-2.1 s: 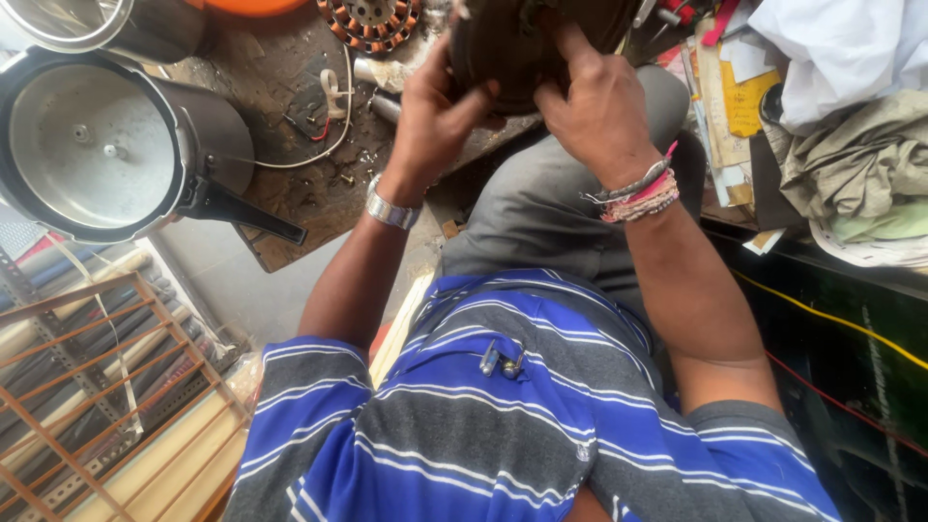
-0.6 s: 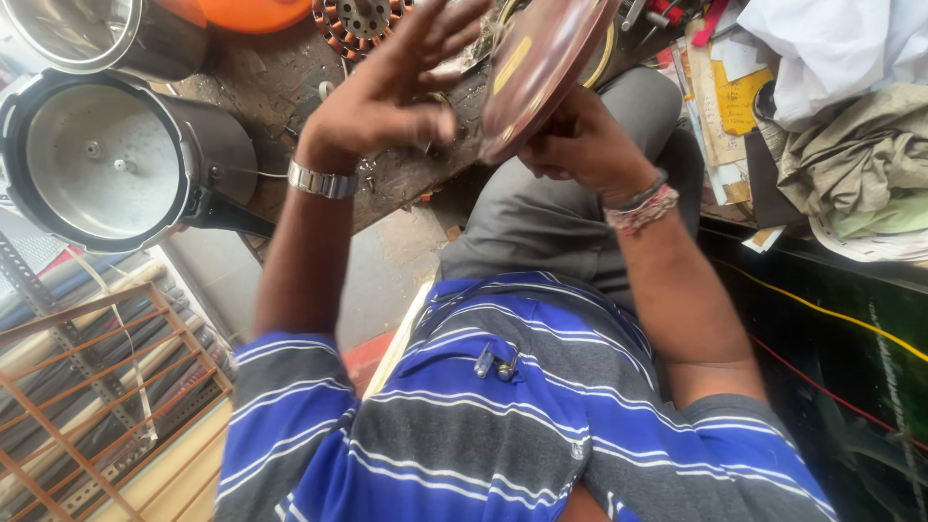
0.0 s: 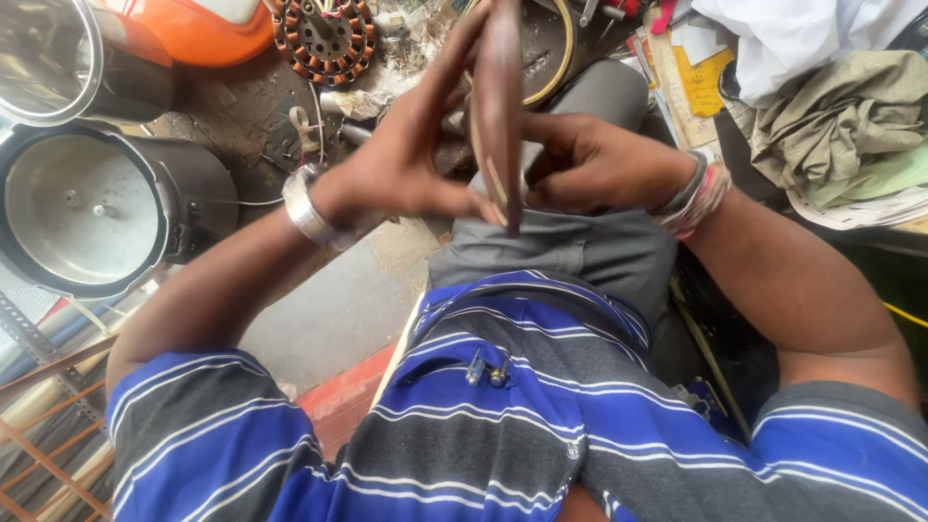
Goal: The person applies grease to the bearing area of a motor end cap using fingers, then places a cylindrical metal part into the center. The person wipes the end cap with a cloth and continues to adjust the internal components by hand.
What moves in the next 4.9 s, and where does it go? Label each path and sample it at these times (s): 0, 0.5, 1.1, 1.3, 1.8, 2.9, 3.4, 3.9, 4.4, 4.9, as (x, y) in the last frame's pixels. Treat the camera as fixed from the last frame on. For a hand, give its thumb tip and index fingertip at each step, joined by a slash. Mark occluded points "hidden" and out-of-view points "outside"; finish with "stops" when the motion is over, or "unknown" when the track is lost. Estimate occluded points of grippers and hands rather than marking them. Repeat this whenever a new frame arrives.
round maroon motor end cap: (499, 109) (554, 93) (559, 89) (528, 95) (561, 92) (515, 60) (498, 69) (506, 72) stops
left hand: (490, 199)/(496, 43) (443, 148)/(424, 12) (507, 188)/(527, 15) (515, 205)/(511, 13) (446, 84)/(441, 149) (477, 119)/(459, 58) (433, 84)/(454, 70) (443, 91)/(463, 76) (432, 84)/(461, 78) (444, 96)/(458, 77)
right hand: (541, 197)/(500, 166) (573, 164)/(553, 155) (562, 174)/(536, 150) (560, 178)/(529, 138) (574, 163)/(556, 161) (521, 140)/(495, 63) (509, 131)/(526, 52) (507, 142)/(528, 65) (560, 98)/(571, 44) (568, 96)/(608, 13)

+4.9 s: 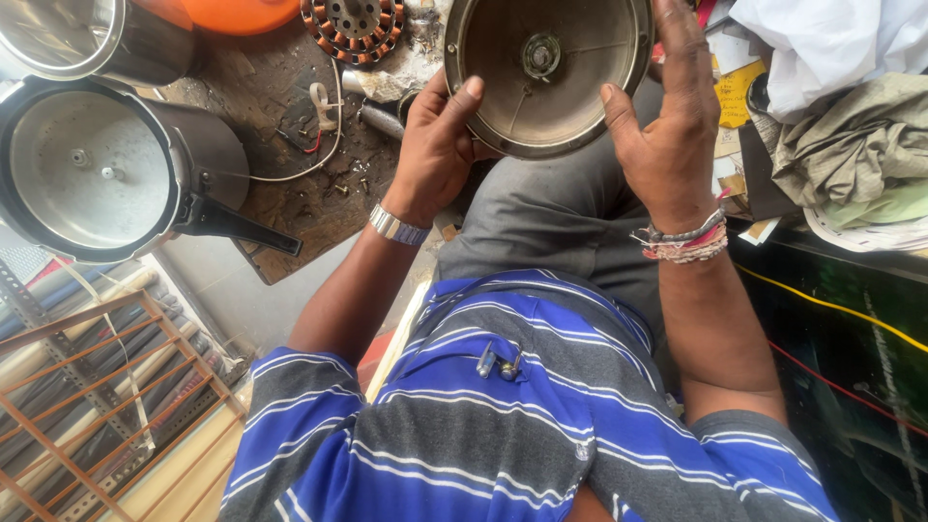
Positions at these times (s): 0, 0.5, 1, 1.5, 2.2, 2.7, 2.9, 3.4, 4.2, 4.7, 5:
round maroon motor end cap: (547, 58) (548, 66) (544, 61) (539, 63) (533, 57) (528, 55) (525, 57) (526, 53) (524, 65) (518, 65) (516, 66)
left hand: (472, 82)/(488, 62) (484, 93)/(497, 65) (478, 89)/(492, 64) (476, 87)/(488, 62) (453, 77)/(479, 73) (450, 78)/(479, 71) (449, 79)/(476, 71) (463, 97)/(473, 66) (490, 116)/(482, 65) (479, 103)/(475, 68) (454, 96)/(470, 80)
right hand: (602, 93)/(658, 9) (540, 124)/(560, 52) (519, 152)/(536, 76) (510, 148)/(530, 77) (567, 106)/(602, 16) (601, 81)/(670, 2) (602, 86)/(672, 8) (608, 85)/(677, 9) (588, 93)/(631, 19) (585, 91)/(626, 19) (588, 85)/(636, 20)

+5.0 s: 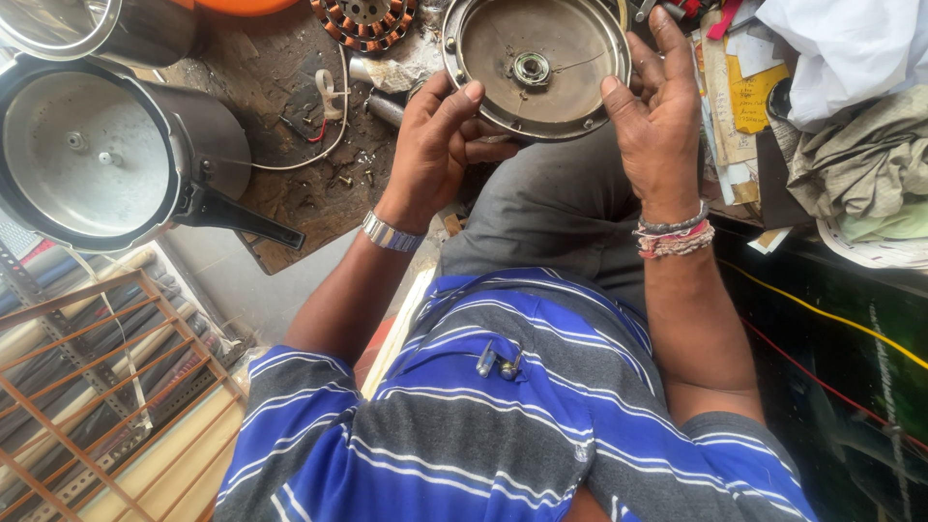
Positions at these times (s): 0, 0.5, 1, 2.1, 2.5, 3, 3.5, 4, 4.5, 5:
round maroon motor end cap: (535, 61) (547, 66) (547, 69) (571, 100) (537, 35) (526, 54) (514, 65) stops
beige cloth rag: (861, 157) (861, 157) (861, 157) (861, 157) (861, 157) (832, 174) (563, 177) (548, 205) (584, 191) (600, 205)
left hand: (469, 89)/(485, 73) (474, 110)/(491, 91) (480, 120)/(498, 98) (495, 126)/(497, 94) (475, 93)/(470, 75) (490, 88)/(484, 75) (572, 180)/(579, 166) (553, 185)/(562, 166) (593, 213)/(582, 210) (620, 169)/(635, 161)
right hand: (604, 83)/(657, 18) (612, 90)/(689, 14) (612, 104)/(698, 23) (665, 77)/outside (810, 107)/outside (883, 187)/(904, 174) (544, 231)/(561, 167) (541, 263)/(547, 232) (556, 282)/(553, 203) (566, 231)/(629, 175)

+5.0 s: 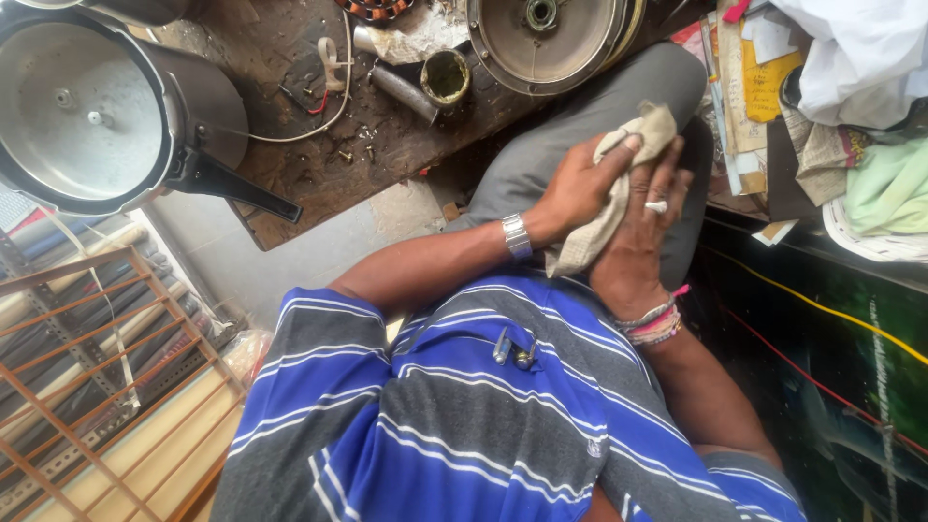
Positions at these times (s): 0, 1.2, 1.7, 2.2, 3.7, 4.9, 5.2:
beige cloth rag: (616, 177) (610, 172) (843, 185) (862, 153) stops
small green grease cup: (445, 80) (445, 80) (450, 70) (338, 57) (364, 89) stops
left hand: (634, 145)/(647, 139) (606, 163)/(642, 183) (464, 98)/(396, 8) (363, 76)/(274, 9) (523, 124)/(510, 67) (530, 116)/(509, 61) (532, 116)/(507, 55)
right hand: (577, 207)/(644, 150) (617, 233)/(599, 173) (837, 242)/(877, 220) (615, 39)/(637, 10) (602, 162)/(602, 158) (521, 194)/(511, 179) (539, 179)/(538, 175)

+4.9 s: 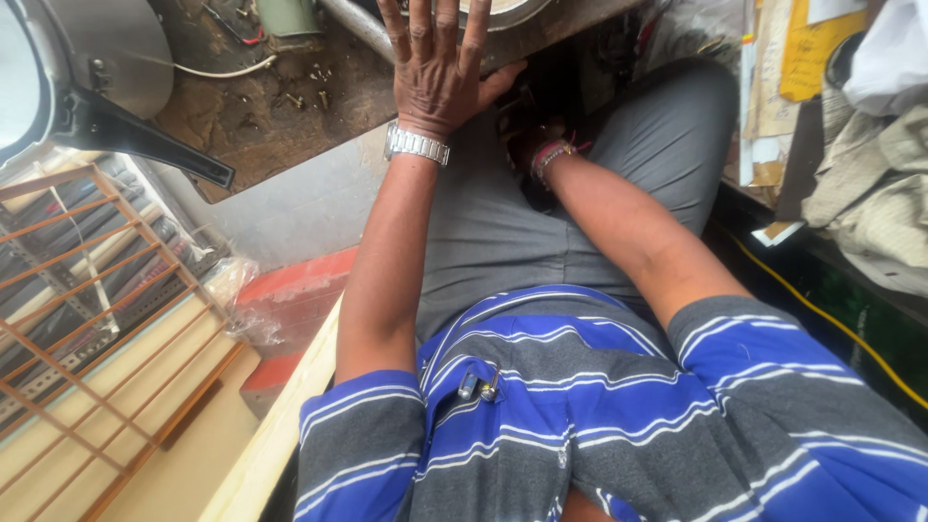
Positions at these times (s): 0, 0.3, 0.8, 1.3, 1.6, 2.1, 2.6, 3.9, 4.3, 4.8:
left hand: (508, 67)/outside (509, 70)/outside (517, 68)/outside (516, 70)/outside (515, 68)/outside (479, 40)/outside (493, 74)/(525, 28) outside outside (416, 11)/outside
right hand: (502, 139)/(494, 117) (525, 124)/(525, 116) (529, 117)/(528, 110) (526, 100)/(531, 61) (579, 117)/(582, 85) (707, 157)/(711, 131) (708, 124)/(750, 74) (613, 41)/(622, 12) (507, 33)/(520, 25) (492, 9)/(500, 14)

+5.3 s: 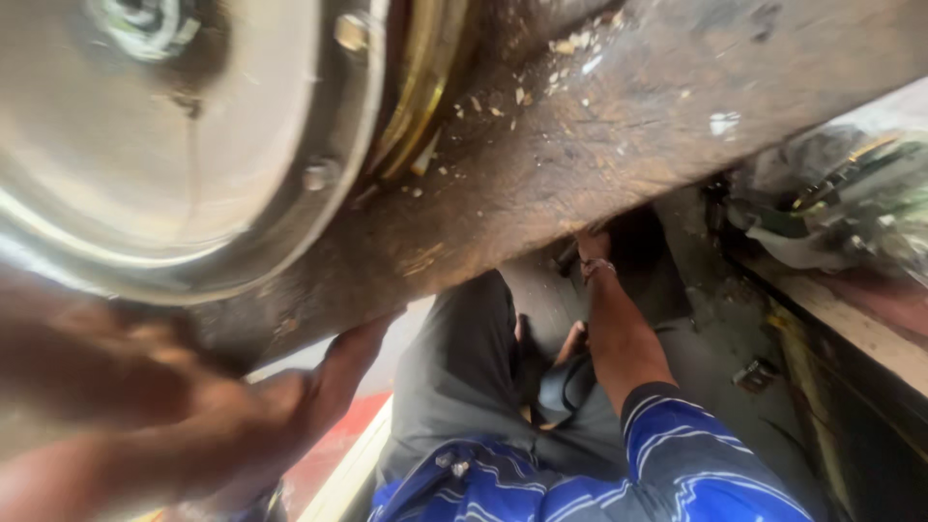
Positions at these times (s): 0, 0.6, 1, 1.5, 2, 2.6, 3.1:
round maroon motor end cap: (152, 87) (152, 87) (152, 87) (350, 359) hidden hidden hidden
flanged metal pipe stand: (570, 254) outside hidden hidden hidden hidden hidden
left hand: (392, 318)/(285, 368) (559, 204)/outside unknown
right hand: (565, 211)/(575, 220) (621, 355)/(603, 361) unknown

